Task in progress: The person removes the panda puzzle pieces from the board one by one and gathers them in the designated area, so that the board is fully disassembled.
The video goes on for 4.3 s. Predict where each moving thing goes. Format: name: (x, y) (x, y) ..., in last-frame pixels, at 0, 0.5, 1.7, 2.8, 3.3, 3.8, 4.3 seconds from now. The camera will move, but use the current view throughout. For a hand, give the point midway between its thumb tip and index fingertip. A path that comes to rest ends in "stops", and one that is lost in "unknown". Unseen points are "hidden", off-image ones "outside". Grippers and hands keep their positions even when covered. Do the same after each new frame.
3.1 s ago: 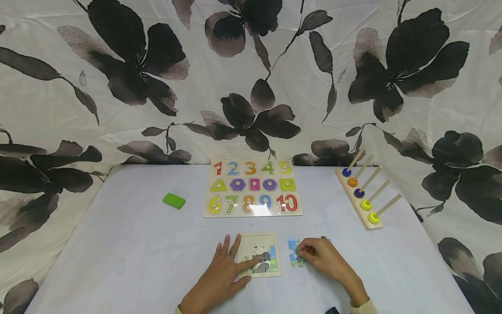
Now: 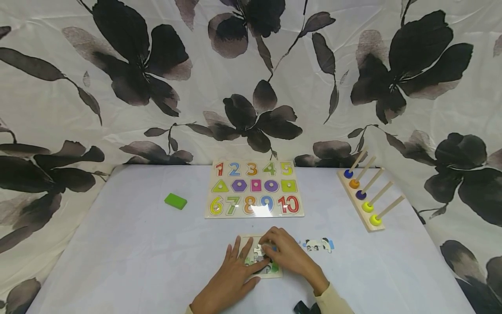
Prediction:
black and white panda body puzzle piece: (259, 252) (259, 252) (259, 252) (261, 250) (279, 247) (303, 248) (315, 251)
right hand: (254, 244) (253, 244) (252, 246) (255, 243) (274, 240) (298, 241) (310, 247)

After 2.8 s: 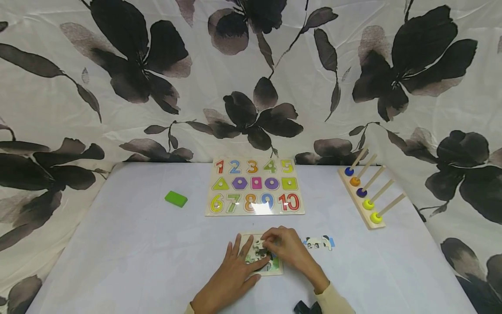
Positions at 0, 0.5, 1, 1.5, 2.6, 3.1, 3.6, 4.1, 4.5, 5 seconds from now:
black and white panda body puzzle piece: (261, 248) (280, 245) (304, 246) (315, 250) (318, 258) stops
right hand: (255, 241) (275, 238) (299, 239) (311, 245) (310, 253) (311, 251) (295, 241) (263, 243) (261, 246) (260, 247)

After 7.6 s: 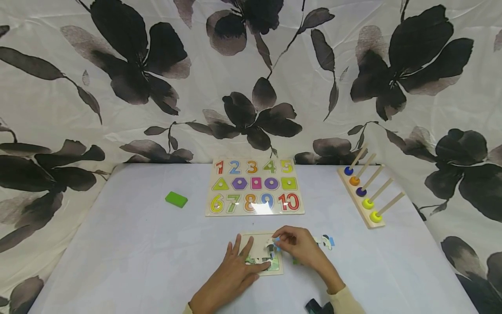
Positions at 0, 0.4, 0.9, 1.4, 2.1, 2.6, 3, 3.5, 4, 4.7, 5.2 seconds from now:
blue and white edge puzzle piece: (272, 245) (280, 243) (304, 242) (319, 245) (332, 257) stops
right hand: (267, 240) (274, 239) (298, 237) (314, 239) (325, 250) (324, 252) (327, 250) (297, 235) (247, 249) (242, 255) (241, 255)

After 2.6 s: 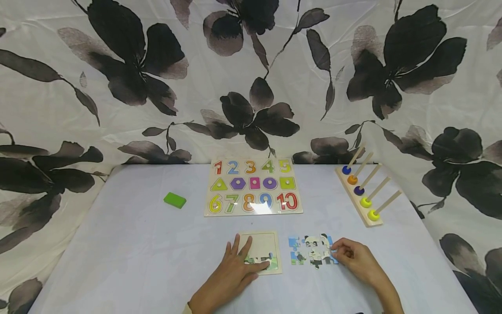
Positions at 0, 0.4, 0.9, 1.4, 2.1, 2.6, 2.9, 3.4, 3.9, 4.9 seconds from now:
left hand: (257, 267) (257, 267) (254, 269) (250, 271) stops
right hand: (322, 251) (325, 249) (296, 234) (245, 249) (241, 254) stops

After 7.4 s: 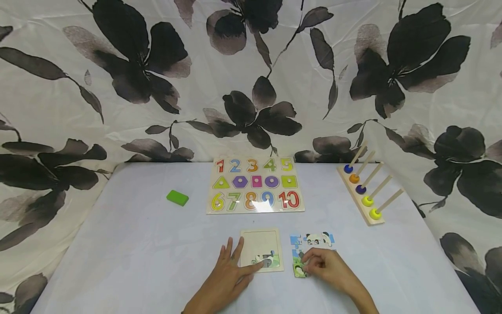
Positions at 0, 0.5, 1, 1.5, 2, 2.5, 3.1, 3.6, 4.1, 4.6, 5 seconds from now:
right hand: (295, 264) (294, 266) (294, 266) (293, 267) (294, 268) (273, 251) (253, 253) (252, 255) stops

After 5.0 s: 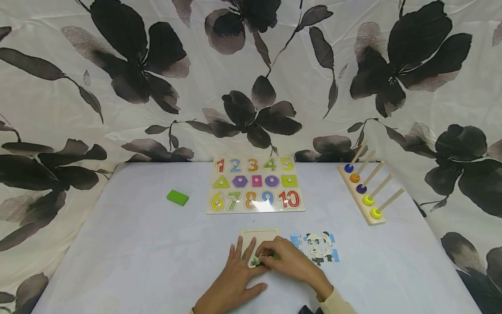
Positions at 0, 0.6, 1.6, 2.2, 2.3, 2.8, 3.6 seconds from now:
green and black panda legs puzzle piece: (258, 261) (260, 257) (290, 247) (304, 247) (306, 249) (313, 265) (316, 273)
right hand: (250, 256) (250, 255) (282, 244) (298, 247) (300, 247) (308, 262) (309, 267)

